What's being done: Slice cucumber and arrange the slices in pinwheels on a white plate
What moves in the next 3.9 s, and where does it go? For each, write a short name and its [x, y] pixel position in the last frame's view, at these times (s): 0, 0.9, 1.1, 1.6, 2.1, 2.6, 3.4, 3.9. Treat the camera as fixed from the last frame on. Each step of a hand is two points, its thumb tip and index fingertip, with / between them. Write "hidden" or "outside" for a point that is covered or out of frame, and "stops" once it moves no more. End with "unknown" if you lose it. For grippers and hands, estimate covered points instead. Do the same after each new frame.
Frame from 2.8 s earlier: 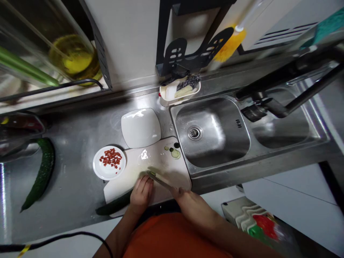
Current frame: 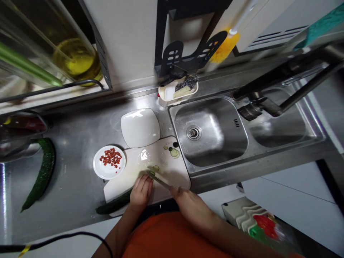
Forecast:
kitchen knife: [163, 183] [159, 179] [158, 177] [162, 181] [164, 185] [163, 184] [160, 181] [158, 178]
right hand: [183, 196]/[172, 194] [176, 191]/[167, 188] [175, 191]/[165, 185] [182, 197]/[171, 192] [185, 200]/[174, 197] [183, 197]/[172, 195] [179, 194]/[169, 191] [175, 190]/[166, 186]

